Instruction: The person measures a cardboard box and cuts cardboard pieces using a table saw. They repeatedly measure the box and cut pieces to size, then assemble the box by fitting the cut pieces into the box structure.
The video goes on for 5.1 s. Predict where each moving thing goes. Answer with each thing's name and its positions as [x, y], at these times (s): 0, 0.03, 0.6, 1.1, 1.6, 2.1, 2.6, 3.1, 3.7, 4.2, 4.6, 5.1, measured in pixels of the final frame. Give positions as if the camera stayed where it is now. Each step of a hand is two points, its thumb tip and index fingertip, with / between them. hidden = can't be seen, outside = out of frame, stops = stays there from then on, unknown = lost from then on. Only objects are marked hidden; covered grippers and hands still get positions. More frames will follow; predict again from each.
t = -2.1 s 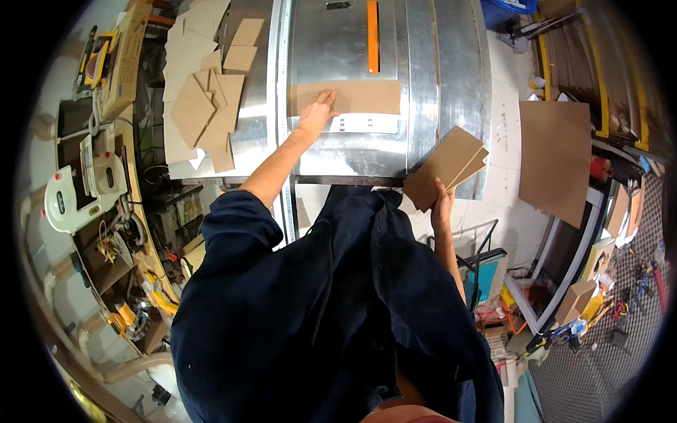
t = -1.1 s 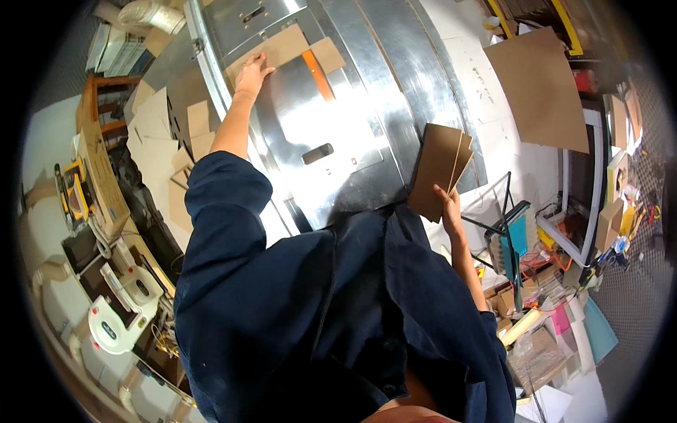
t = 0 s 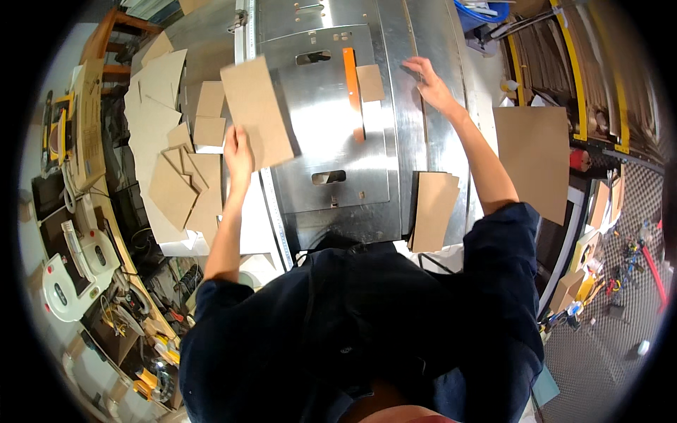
rectangular cardboard panel: [257, 112] [256, 124] [260, 159] [268, 167] [361, 193] [403, 189] [418, 204] [516, 259] [581, 289] [576, 290] [572, 278] [571, 279]
stack of cardboard panels: [435, 210] [435, 210] [435, 210] [435, 210] [435, 210] [436, 195] [454, 221] [454, 221] hidden hidden hidden hidden
small cardboard offcut: [369, 82] [369, 82] [400, 146] [431, 122] hidden hidden hidden hidden hidden hidden hidden hidden
left hand: [240, 127]/[245, 130] [239, 138]/[245, 141] [249, 173]/[256, 173] [258, 184]/[265, 184] [350, 203]/[351, 202] [397, 194]/[385, 185] [410, 203]/[406, 193] [517, 255]/[511, 253] [579, 290]/[580, 284] [575, 288]/[577, 288] [570, 276]/[575, 276] [574, 270]/[575, 267]
right hand: [423, 87]/[411, 63] [418, 84]/[405, 60] [431, 102]/[426, 92] [432, 129]/[452, 111] [491, 147]/[498, 144] [421, 219]/[429, 210] [430, 236]/[431, 222] [505, 282]/[511, 265] [556, 295]/[553, 287] [551, 309]/[548, 304] [551, 305]/[545, 302] [550, 297]/[546, 295]

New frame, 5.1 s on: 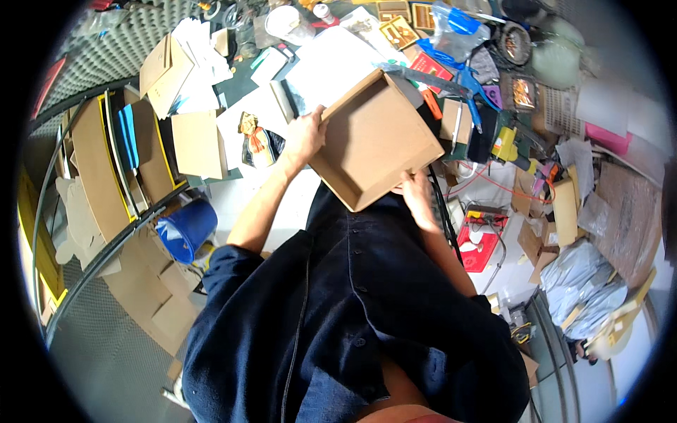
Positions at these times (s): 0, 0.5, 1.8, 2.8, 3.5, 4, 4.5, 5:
steel ruler: [425, 78] [425, 78] [381, 63] [387, 104] [392, 105] [387, 102] [374, 69] hidden
left hand: [326, 121]/[323, 111] [330, 163]/[314, 141] [327, 124]/[312, 102] [320, 111]/[319, 100] [318, 109]/[315, 99] [319, 109]/[317, 97] [304, 212]/[300, 204] [299, 328]/[297, 325]
right hand: [402, 169]/[409, 160] [419, 137]/[425, 135] [453, 82]/[448, 75] [454, 111]/[448, 106] [456, 110]/[449, 107] [463, 105]/[456, 101] [434, 76]/[429, 58] [275, 286]/[267, 282]

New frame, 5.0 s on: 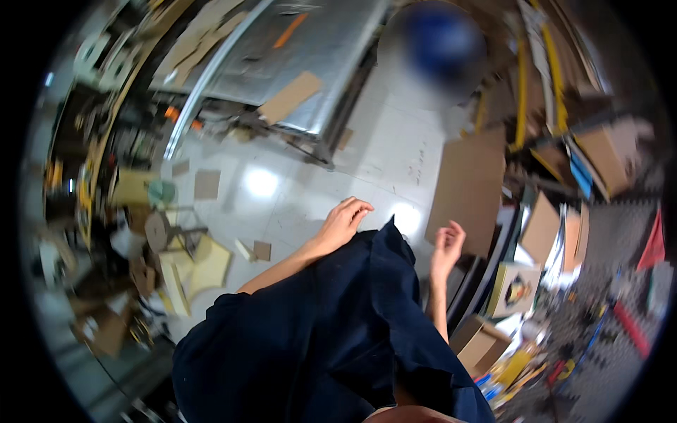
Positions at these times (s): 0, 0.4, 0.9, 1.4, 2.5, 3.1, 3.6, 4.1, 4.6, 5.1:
aluminum table saw fence: [206, 72] [206, 72] [201, 65] [201, 84] [209, 82] [211, 86] [212, 91] [213, 93] [214, 96] [216, 99]
left hand: [365, 212]/[368, 211] [261, 155]/[265, 154] [194, 90]/[195, 89] [212, 80]/[217, 72] [209, 87]/[216, 79] stops
right hand: [444, 234]/[451, 227] [333, 167]/[336, 157] [216, 130]/[229, 128] [190, 124]/[209, 125] [192, 117]/[210, 118] [192, 118]/[209, 118] [192, 120]/[207, 126] stops

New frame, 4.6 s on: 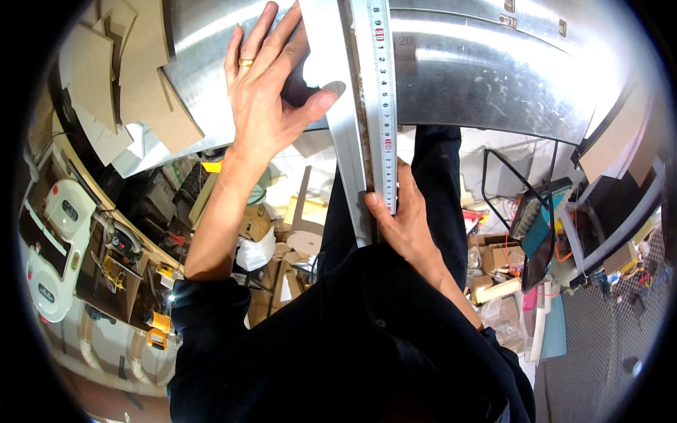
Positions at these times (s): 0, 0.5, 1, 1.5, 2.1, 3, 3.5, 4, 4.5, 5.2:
stack of cardboard panels: [616, 137] [616, 137] [616, 137] [607, 101] [606, 101] hidden hidden hidden hidden hidden
aluminum table saw fence: [354, 85] [353, 82] [334, 48] outside stops
rectangular cardboard panel: hidden hidden hidden [616, 95] [540, 35] outside hidden hidden hidden hidden
left hand: [324, 81]/[307, 36] [319, 80]/[303, 34] [327, 77]/[293, 18] [592, 133]/[601, 90] [528, 71]/[556, 19] outside unknown
right hand: [365, 196]/[388, 161] [362, 195]/[387, 160] [456, 187]/[480, 160] [597, 140]/[609, 124] [609, 107]/[625, 103] [604, 116]/[623, 107] [602, 117]/[621, 107] stops

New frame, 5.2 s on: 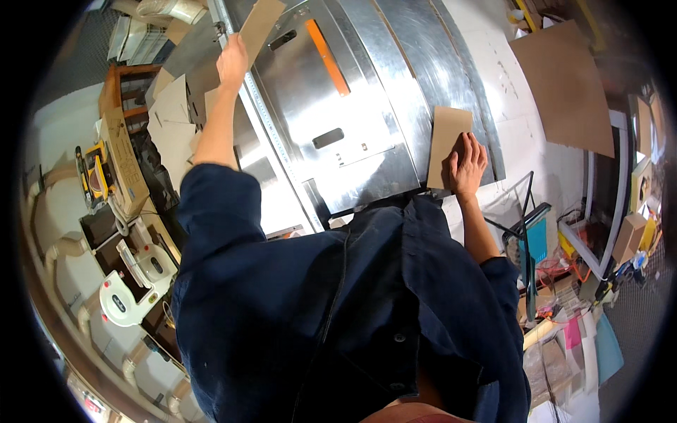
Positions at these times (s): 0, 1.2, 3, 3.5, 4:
rectangular cardboard panel: [259, 27] [442, 266] [481, 287] [486, 273] [548, 254]
left hand: [240, 41]/[238, 41] [401, 260]/[396, 262] unknown
right hand: [456, 155]/[466, 135] [442, 270]/[445, 265] [482, 293]/[493, 281] [485, 285]/[491, 272] [547, 268]/[550, 253]

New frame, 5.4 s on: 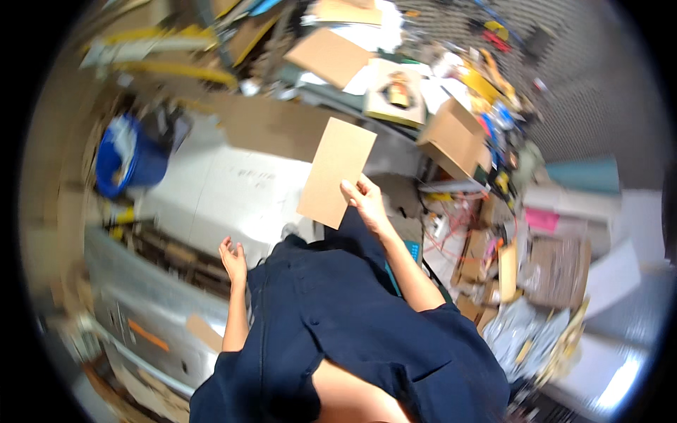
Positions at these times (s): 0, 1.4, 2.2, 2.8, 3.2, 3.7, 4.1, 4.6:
rectangular cardboard panel: [336, 172] [466, 120] [420, 128] [241, 300] [219, 319] [219, 319] hidden hidden
rectangular cardboard panel: [204, 333] [204, 333] [204, 333] [204, 327] [196, 345] [400, 95] [478, 133] [464, 131]
left hand: [238, 245]/[227, 239] [432, 128]/[429, 114] [327, 174]/[311, 167] [222, 326]/[208, 338] [201, 350]/[198, 352] [383, 116]/[378, 109] [463, 129]/[470, 129] [448, 122]/[456, 125]
right hand: [348, 182]/[346, 176] [478, 126]/[473, 124] [430, 132]/[424, 129] [244, 298]/[241, 294] [246, 313]/[242, 309] [415, 142]/[414, 137] [465, 161]/[476, 157] [461, 162]/[466, 158]

